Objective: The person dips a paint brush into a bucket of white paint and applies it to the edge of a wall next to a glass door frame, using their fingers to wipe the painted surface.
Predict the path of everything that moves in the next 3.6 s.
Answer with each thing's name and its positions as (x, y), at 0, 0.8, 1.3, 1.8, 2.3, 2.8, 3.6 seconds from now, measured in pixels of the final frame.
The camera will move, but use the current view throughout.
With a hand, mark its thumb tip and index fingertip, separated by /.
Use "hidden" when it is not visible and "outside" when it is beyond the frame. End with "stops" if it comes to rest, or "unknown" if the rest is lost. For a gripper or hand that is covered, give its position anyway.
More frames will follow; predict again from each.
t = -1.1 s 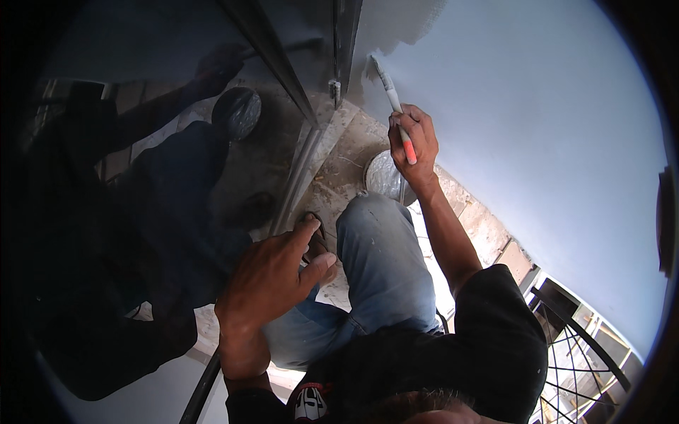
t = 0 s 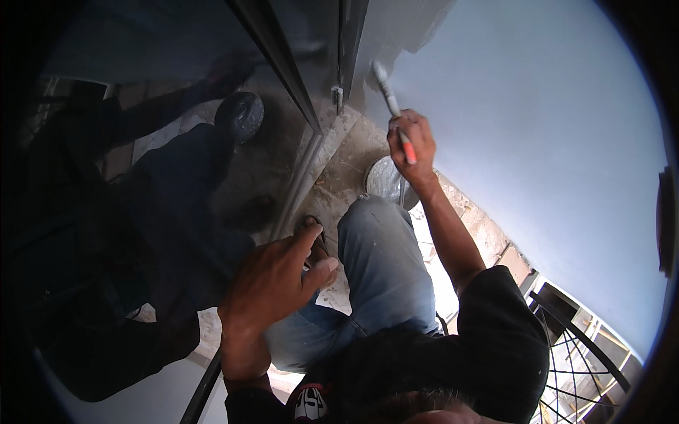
white paint brush with red handle tip: (394, 109) (385, 115) (369, 121) (402, 101) (375, 126) hidden (467, 94)
left hand: (334, 265)/(315, 229) (332, 269)/(310, 230) (329, 264)/(309, 231) (334, 260)/(316, 225) (339, 251)/(320, 222) (344, 228)/(324, 198) (357, 181)/(336, 157)
right hand: (394, 127)/(397, 120) (382, 136)/(380, 125) (371, 139)/(367, 125) (399, 123)/(399, 109) (377, 138)/(372, 127) unknown

